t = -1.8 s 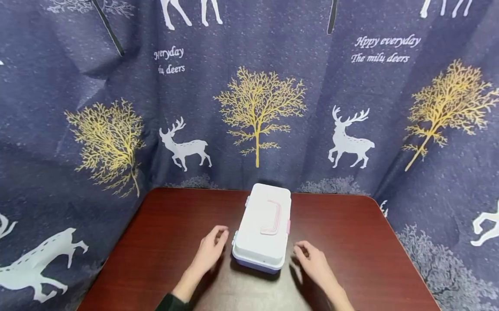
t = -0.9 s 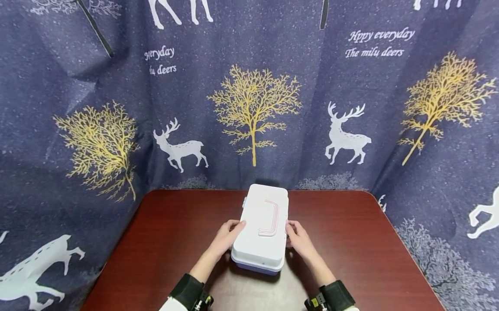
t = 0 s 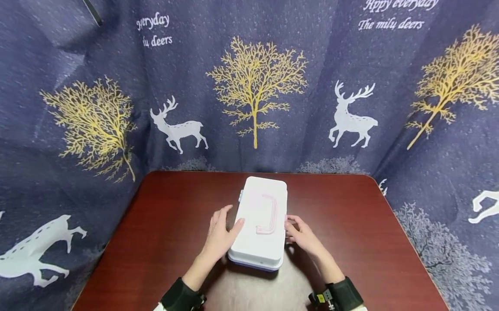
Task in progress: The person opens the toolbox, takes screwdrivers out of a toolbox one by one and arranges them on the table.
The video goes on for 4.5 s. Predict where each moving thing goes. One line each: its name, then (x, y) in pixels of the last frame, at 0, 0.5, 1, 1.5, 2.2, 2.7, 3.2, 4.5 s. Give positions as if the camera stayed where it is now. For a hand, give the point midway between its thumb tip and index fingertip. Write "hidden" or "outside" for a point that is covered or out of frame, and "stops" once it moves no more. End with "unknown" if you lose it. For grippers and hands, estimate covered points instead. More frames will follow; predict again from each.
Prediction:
white and blue plastic toolbox: (259, 223) (261, 222) (260, 223) (260, 222) (260, 223) (260, 224) (258, 221) (249, 219)
left hand: (239, 215) (265, 229) (266, 230) (273, 231) (280, 236) (277, 236) (270, 227) (211, 209)
right hand: (284, 222) (284, 222) (283, 222) (286, 222) (296, 235) (292, 235) (288, 233) (284, 236)

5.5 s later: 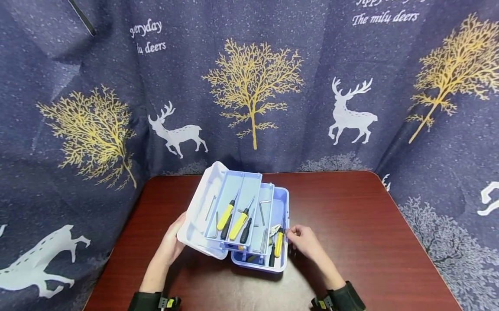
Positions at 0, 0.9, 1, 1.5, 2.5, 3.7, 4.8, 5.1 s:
yellow-handled screwdriver: (227, 213) (227, 213) (227, 213) (227, 213) (227, 213) (192, 228) (200, 220) (218, 223)
left hand: (188, 213) (186, 225) (188, 230) (190, 235) (186, 223) stops
right hand: (287, 237) (287, 237) (287, 237) (289, 235) (252, 208) (198, 222) (200, 217) (219, 219)

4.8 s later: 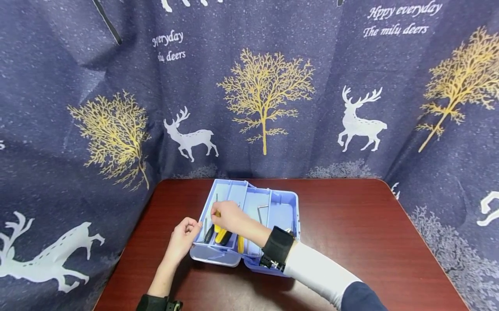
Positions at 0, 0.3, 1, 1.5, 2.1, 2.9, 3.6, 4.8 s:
yellow-handled screwdriver: (218, 219) (236, 222) (286, 216) (321, 232) (329, 236) (332, 238) (332, 239) (338, 240)
right hand: (211, 219) (230, 221) (281, 213) (321, 228) (330, 235) (335, 238) (335, 236) (235, 205)

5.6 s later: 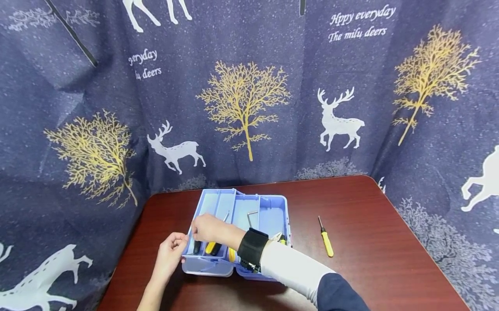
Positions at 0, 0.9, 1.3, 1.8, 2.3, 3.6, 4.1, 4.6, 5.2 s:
black-handled screwdriver: (197, 245) (199, 247) (198, 241) (204, 230) (222, 222) (321, 224) (325, 233) stops
right hand: (193, 239) (196, 241) (193, 240) (198, 230) (217, 221) (324, 225) (329, 232) stops

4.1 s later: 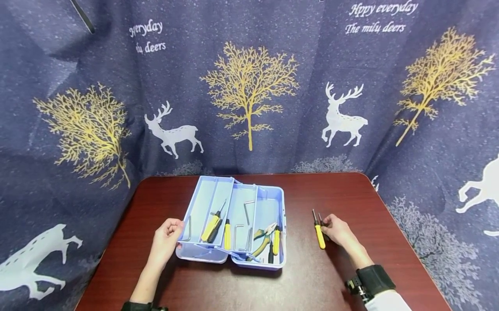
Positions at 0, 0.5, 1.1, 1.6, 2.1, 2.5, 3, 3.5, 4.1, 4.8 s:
right hand: (324, 227) (325, 230) (326, 228) (327, 223) (295, 202) (258, 199) (216, 214) (207, 223) stops

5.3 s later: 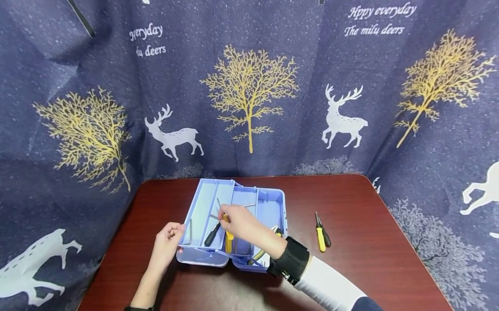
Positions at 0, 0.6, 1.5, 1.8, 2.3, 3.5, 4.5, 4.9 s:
yellow-handled screwdriver: (227, 223) (259, 221) (323, 228) (329, 231) stops
right hand: (219, 222) (254, 218) (325, 224) (332, 228) (329, 229) (331, 226) (241, 209) (211, 230)

